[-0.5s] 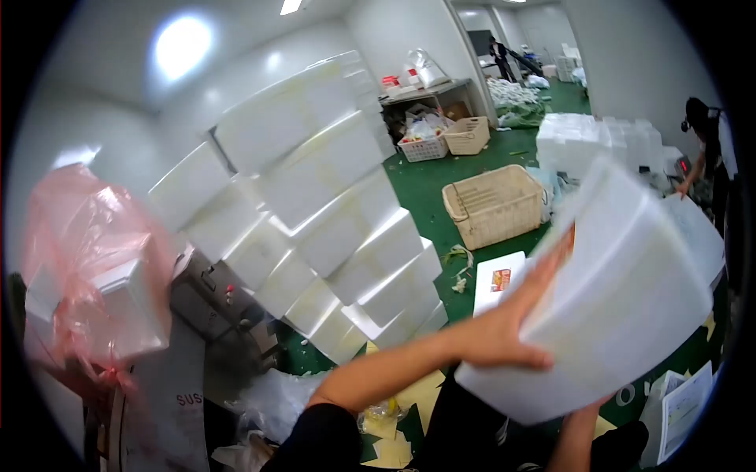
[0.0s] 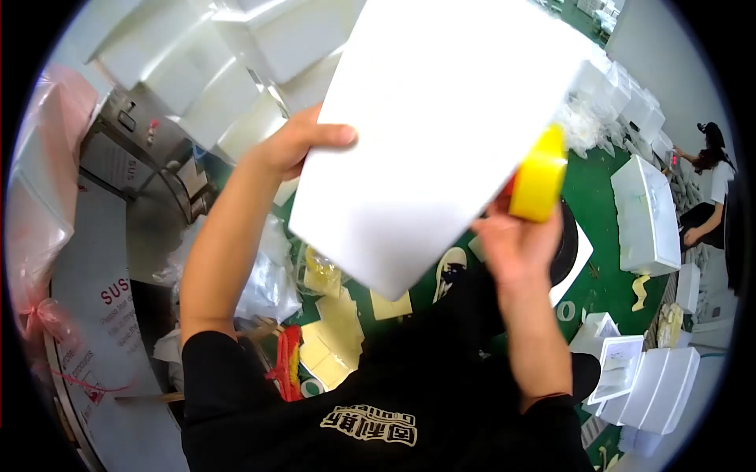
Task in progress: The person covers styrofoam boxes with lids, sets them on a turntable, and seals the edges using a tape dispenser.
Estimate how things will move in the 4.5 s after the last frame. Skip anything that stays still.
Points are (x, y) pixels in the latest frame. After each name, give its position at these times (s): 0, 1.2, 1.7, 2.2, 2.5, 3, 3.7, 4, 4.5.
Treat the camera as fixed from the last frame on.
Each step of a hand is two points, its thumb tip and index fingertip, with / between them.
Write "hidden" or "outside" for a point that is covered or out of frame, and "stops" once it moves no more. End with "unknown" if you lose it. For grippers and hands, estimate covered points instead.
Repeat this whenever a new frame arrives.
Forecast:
white styrofoam box with labeled lid: (431, 136) (417, 197) (424, 218) (432, 227) stops
tape dispenser with yellow tape: (537, 177) (446, 229) (520, 343) (533, 359) (551, 353) (556, 378) (556, 370) (554, 367) (547, 367)
left hand: (356, 132)/(377, 109) (433, 233)/(439, 210) (432, 285)/(442, 268) (412, 243)/(411, 232) (554, 326)/(556, 282) (566, 366)/(587, 330) (565, 362)/(586, 323) (565, 356)/(581, 317) (561, 355)/(577, 322)
right hand: (544, 186)/(522, 161) (458, 231)/(460, 232) (532, 354)/(515, 329) (546, 373)/(533, 347) (557, 365)/(550, 341) (552, 392)/(549, 352) (551, 383)/(540, 342) (550, 380)/(535, 341) (538, 387)/(535, 345)

